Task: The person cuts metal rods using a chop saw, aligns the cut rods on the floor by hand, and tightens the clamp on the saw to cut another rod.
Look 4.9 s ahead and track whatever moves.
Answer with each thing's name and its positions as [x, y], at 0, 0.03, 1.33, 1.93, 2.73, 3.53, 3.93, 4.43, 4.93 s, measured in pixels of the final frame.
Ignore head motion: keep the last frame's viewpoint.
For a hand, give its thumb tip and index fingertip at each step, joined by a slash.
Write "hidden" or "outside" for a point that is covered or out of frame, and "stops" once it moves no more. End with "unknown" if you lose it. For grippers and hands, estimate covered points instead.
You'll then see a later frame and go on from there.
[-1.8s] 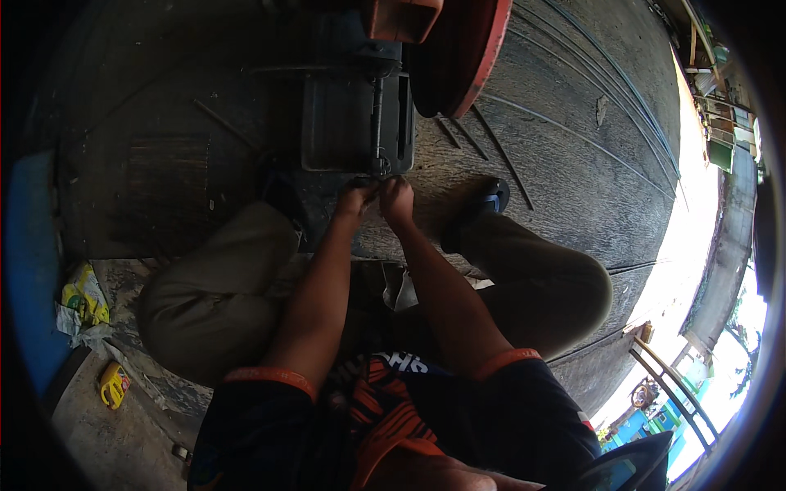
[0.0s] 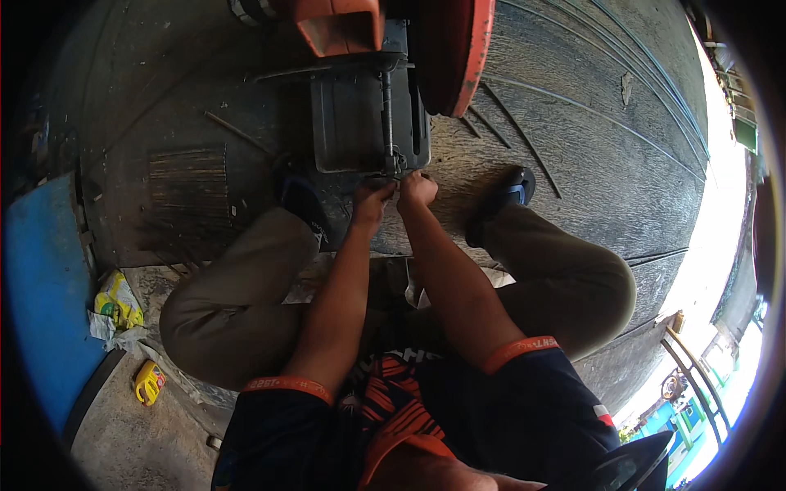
left hand: [392, 184]/[391, 178] [399, 182]/[398, 176] [404, 189]/[386, 178] [399, 188]/[372, 191] [400, 190]/[381, 192] [392, 186]/[366, 189] [391, 176]/[376, 182] [357, 164]/[378, 166] [406, 177]/[392, 174]
right hand: [414, 171]/[415, 175] [419, 171]/[421, 175] [421, 170]/[422, 178] [426, 171]/[415, 177] [430, 174]/[418, 179] [407, 174]/[399, 177] [413, 165]/[407, 164] [400, 173]/[414, 166] [425, 167]/[415, 167]

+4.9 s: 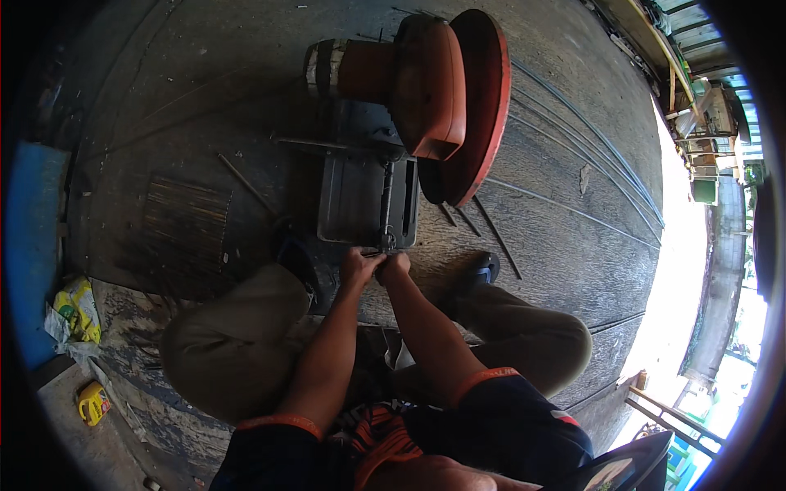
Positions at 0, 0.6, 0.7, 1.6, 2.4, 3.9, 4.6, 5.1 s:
orange chop saw: [424, 92] [424, 92] [424, 92] [416, 97] [415, 91] [405, 128] [401, 135] [400, 134]
left hand: [382, 258]/[370, 254] [363, 262]/[347, 256] [368, 239]/[356, 226] [451, 59]/[441, 53] [448, 40]/[435, 45] [427, 167]/[420, 164] [416, 177]/[410, 172] [414, 181]/[410, 177]
right hand: [397, 251]/[387, 250] [385, 256]/[377, 259] [411, 255]/[406, 254] [455, 60]/[491, 32] [457, 38]/[476, 17] [444, 138]/[482, 104] [440, 146]/[473, 115] [439, 153]/[471, 119]

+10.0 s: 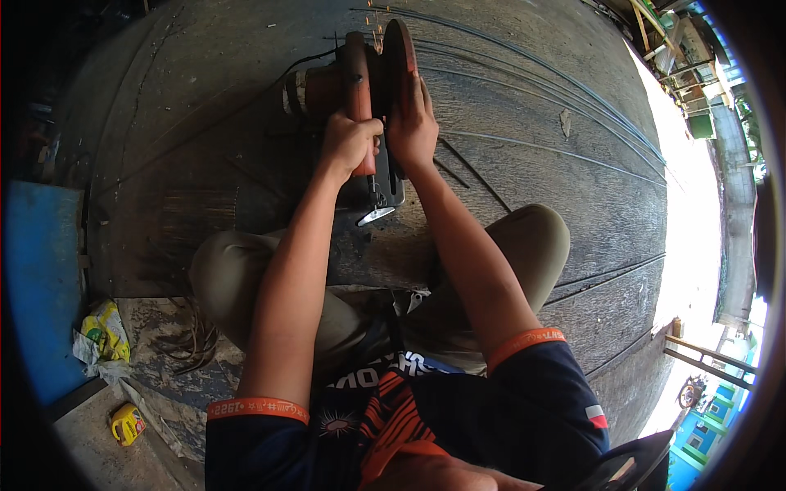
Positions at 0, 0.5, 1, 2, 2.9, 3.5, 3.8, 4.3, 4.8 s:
right hand: [397, 101]/[416, 71] [397, 102]/[416, 72] [397, 104]/[416, 74] [397, 103]/[416, 73] [397, 104]/[416, 75] [397, 103]/[416, 74] [398, 83]/[413, 60] [394, 64]/[406, 37] [395, 64]/[405, 38]

